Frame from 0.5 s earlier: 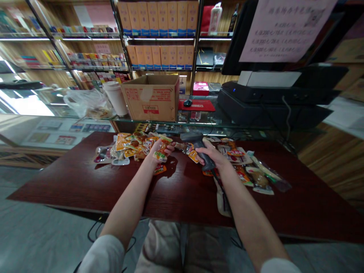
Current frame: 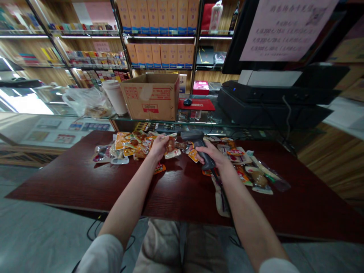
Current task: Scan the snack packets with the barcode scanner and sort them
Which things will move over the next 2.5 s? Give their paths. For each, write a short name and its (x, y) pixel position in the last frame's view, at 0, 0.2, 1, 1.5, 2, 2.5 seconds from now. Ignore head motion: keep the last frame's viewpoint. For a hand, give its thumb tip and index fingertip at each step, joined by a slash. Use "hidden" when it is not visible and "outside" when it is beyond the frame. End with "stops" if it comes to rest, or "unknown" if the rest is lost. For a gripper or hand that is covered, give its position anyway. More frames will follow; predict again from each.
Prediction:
black handheld barcode scanner: (200, 146) (200, 147) (198, 147) (208, 154) (214, 153) (215, 155)
brown snack packet with orange-green label: (171, 146) (171, 146) (167, 144) (156, 142) (147, 145) (147, 145)
small clear packet with brown snack: (181, 145) (181, 145) (181, 145) (181, 145) (186, 147) (173, 137)
left hand: (170, 136)/(168, 135) (169, 136)/(167, 133) (166, 135)/(168, 131) (168, 143)/(168, 137) (181, 153)/(185, 146) (169, 135)/(171, 136)
right hand: (195, 149)/(193, 147) (194, 149)/(193, 146) (192, 150)/(194, 147) (199, 144)/(199, 143) (205, 141)/(207, 140) (204, 142)/(205, 142)

